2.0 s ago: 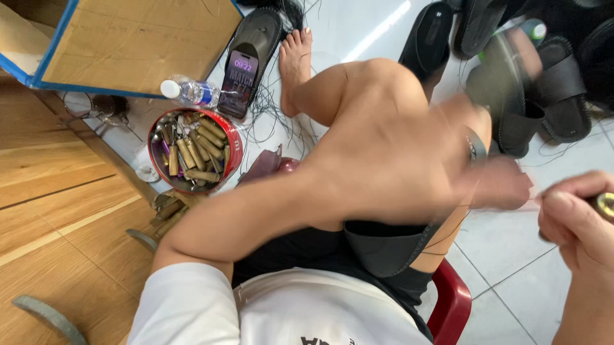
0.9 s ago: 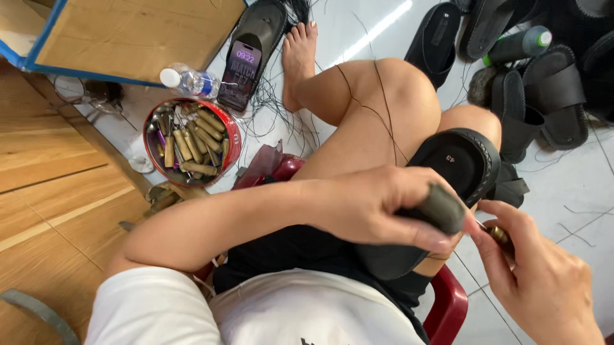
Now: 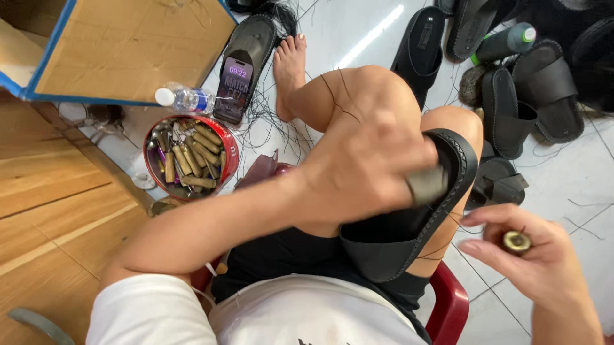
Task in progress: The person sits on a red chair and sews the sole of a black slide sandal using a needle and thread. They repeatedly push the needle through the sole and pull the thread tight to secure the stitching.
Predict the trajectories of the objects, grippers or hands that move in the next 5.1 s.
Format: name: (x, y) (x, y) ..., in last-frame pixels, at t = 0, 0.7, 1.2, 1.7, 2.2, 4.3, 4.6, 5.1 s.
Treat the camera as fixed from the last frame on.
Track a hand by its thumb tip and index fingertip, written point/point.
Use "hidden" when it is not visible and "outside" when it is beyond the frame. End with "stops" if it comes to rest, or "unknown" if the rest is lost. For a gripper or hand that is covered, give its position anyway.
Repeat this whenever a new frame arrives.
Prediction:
brass-capped stitching awl: (516, 241) (509, 228) (505, 218) (473, 215) (468, 208) (495, 222) (580, 230) (519, 218)
black sewing thread: (456, 227) (348, 145) (444, 123) (378, 129) (362, 112) (425, 197) (468, 215) (448, 123)
left hand: (392, 202)/(425, 172) (394, 222)/(366, 226) (458, 83)/(451, 91) (340, 17)/(331, 37) (434, 227)/(446, 166) (396, 195)/(381, 195) (386, 231)/(375, 234) (449, 47)/(433, 60)
right hand: (467, 251)/(472, 224) (518, 255)/(530, 221) (473, 224)/(464, 222) (489, 246)/(472, 211) (477, 229)/(468, 201) (457, 240)/(472, 203) (520, 225)/(543, 200) (484, 219)/(477, 223)

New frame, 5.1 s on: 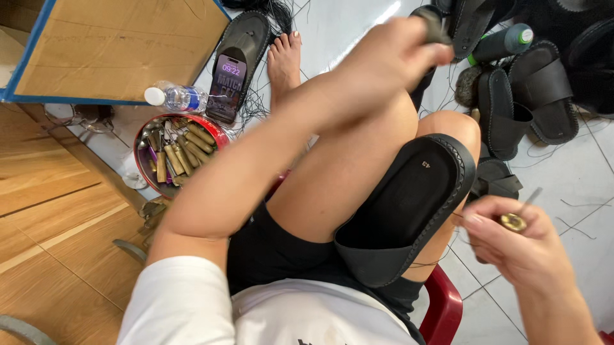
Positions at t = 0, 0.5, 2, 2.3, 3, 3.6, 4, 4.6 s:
black slide sandal: (408, 209) (408, 209) (403, 211) (404, 210) (404, 210) (404, 210) (404, 210) (395, 214)
brass-capped stitching awl: (512, 221) (468, 215) (500, 232) (523, 243) (611, 227) (523, 218) (470, 210) (465, 201)
black sewing thread: (440, 125) (376, 120) (467, 217) (420, 200) (444, 204) (458, 214) (373, 134) (334, 116)
left hand: (440, 49)/(424, 61) (284, 41)/(302, 20) (320, 132)/(374, 140) (400, 152)/(410, 134) (388, 220)/(375, 223) (423, 46)/(415, 69) (315, 2)/(303, 17) (432, 216)/(451, 137)
right hand: (478, 222)/(471, 226) (482, 245)/(470, 210) (503, 244)/(489, 233) (476, 257)/(475, 220) (566, 222)/(568, 201) (486, 231)/(476, 227) (492, 240)/(474, 202) (477, 222)/(466, 196)

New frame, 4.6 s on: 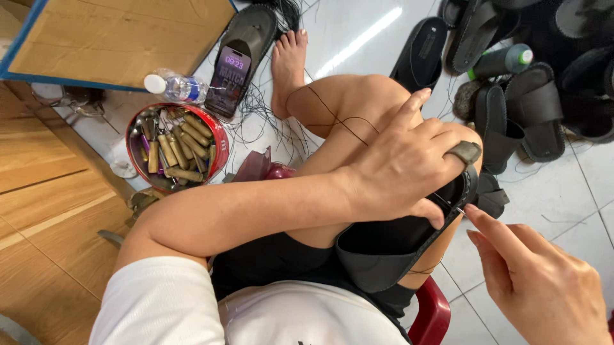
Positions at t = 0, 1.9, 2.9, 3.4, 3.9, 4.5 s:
brass-capped stitching awl: (472, 218) hidden (523, 227) (500, 223) (478, 220) (498, 231)
black sewing thread: (350, 125) (441, 216) (467, 141) (368, 110) (368, 110) (365, 153)
left hand: (439, 230)/(467, 156) (402, 217)/(386, 209) (492, 93)/(494, 89) (428, 157)/(469, 165) (441, 237)/(444, 161) (437, 254)/(430, 238)

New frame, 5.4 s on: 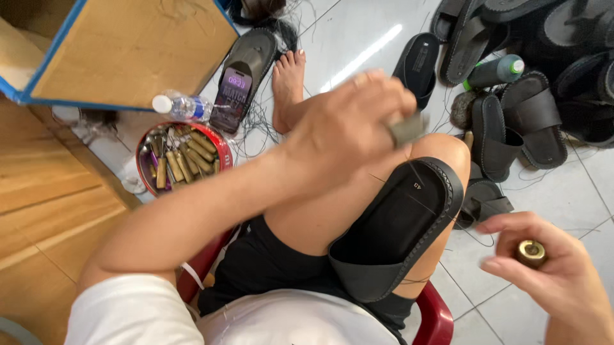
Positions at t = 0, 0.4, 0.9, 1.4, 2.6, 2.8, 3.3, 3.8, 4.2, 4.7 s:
black slide sandal: (399, 228) (394, 233) (399, 240) (399, 234) (383, 244) (382, 246) (391, 252) (395, 251) (401, 254) (406, 254)
brass-capped stitching awl: (530, 252) (572, 241) (492, 241) (547, 229) (455, 276) (448, 285) (424, 295) (429, 298) (428, 297) (443, 305)
black sewing thread: (422, 201) (473, 237) (457, 248) (462, 220) (293, 249) (307, 237) (355, 258) (355, 258) (406, 291) (413, 280)
left hand: (393, 147)/(414, 130) (421, 182)/(426, 197) (424, 240)/(410, 239) (430, 81)/(406, 73) (212, 246)/(226, 227) (264, 233)/(253, 200) (417, 280)/(424, 237) (421, 279)/(419, 236) (378, 305)/(376, 295) (403, 283)/(406, 267)
right hand: (485, 264)/(479, 228) (476, 240)/(475, 233) (471, 265)/(467, 224) (498, 232)/(489, 230) (425, 273)/(436, 251) (425, 283)/(436, 245) (425, 306)/(421, 286) (420, 298)/(418, 290) (417, 301)/(436, 277) (436, 314)/(436, 289)

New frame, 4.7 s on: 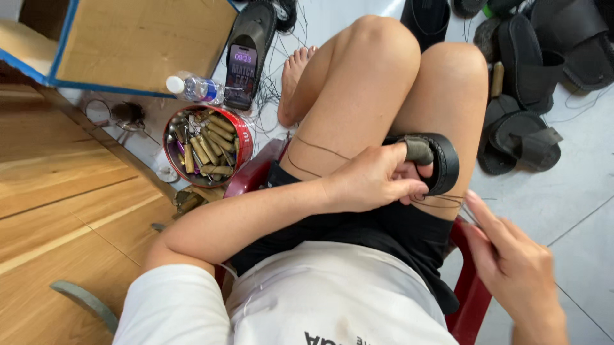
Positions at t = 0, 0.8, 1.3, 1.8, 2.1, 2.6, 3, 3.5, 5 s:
black slide sandal: (427, 168) (418, 166) (408, 169) (408, 169) (408, 169) (408, 169) (419, 170) (417, 164) (403, 164)
brass-capped stitching awl: (477, 220) (475, 219) (557, 257) (474, 223) (478, 212) (452, 202) (450, 201) (457, 206) (481, 215)
black sewing thread: (439, 199) (418, 204) (461, 209) (437, 195) (445, 152) (363, 116) (346, 100) (346, 100) (415, 202)
left hand: (426, 195)/(428, 180) (398, 180)/(387, 179) (406, 182)/(386, 178) (466, 145)/(490, 146) (475, 82)/(445, 91) (340, 29)/(339, 28) (416, 198)/(426, 142) (411, 195)/(402, 161) (387, 161)/(378, 174)
right hand: (471, 233)/(467, 204) (438, 205)/(442, 206) (574, 225)/(580, 245) (436, 225)/(438, 219) (443, 206)/(441, 205) (464, 228)/(456, 201) (466, 227)/(453, 196) (455, 211)/(452, 205) (440, 198)/(438, 187)

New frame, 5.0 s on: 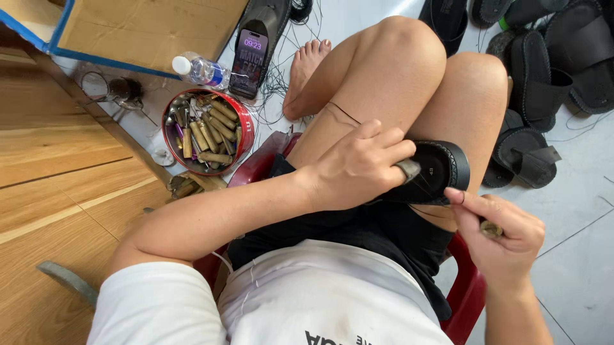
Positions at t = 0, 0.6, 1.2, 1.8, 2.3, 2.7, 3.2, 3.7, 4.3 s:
black slide sandal: (427, 173) (424, 171) (424, 171) (424, 171) (441, 174) (439, 180) (429, 165) (438, 173) (429, 179)
brass-capped stitching awl: (490, 229) (537, 232) (534, 224) (462, 209) (464, 206) (468, 212) (479, 218) (497, 235) (507, 238)
black sewing thread: (427, 211) (442, 209) (449, 206) (370, 91) (370, 91) (370, 91) (360, 114) (448, 207) (434, 211)
left hand: (405, 167)/(394, 179) (406, 215)/(393, 213) (469, 100)/(416, 77) (429, 162)/(421, 133) (431, 209)/(444, 155) (423, 211)/(453, 147) (423, 220)/(416, 211) (438, 195)/(441, 168) (423, 162)/(412, 155)
right hand: (450, 208)/(450, 197) (508, 228)/(509, 212) (484, 220)/(483, 225) (485, 233)/(468, 204) (473, 222)/(471, 208) (475, 224)/(471, 216) (468, 224)/(482, 201) (506, 240)/(484, 206) (464, 244)/(467, 219)

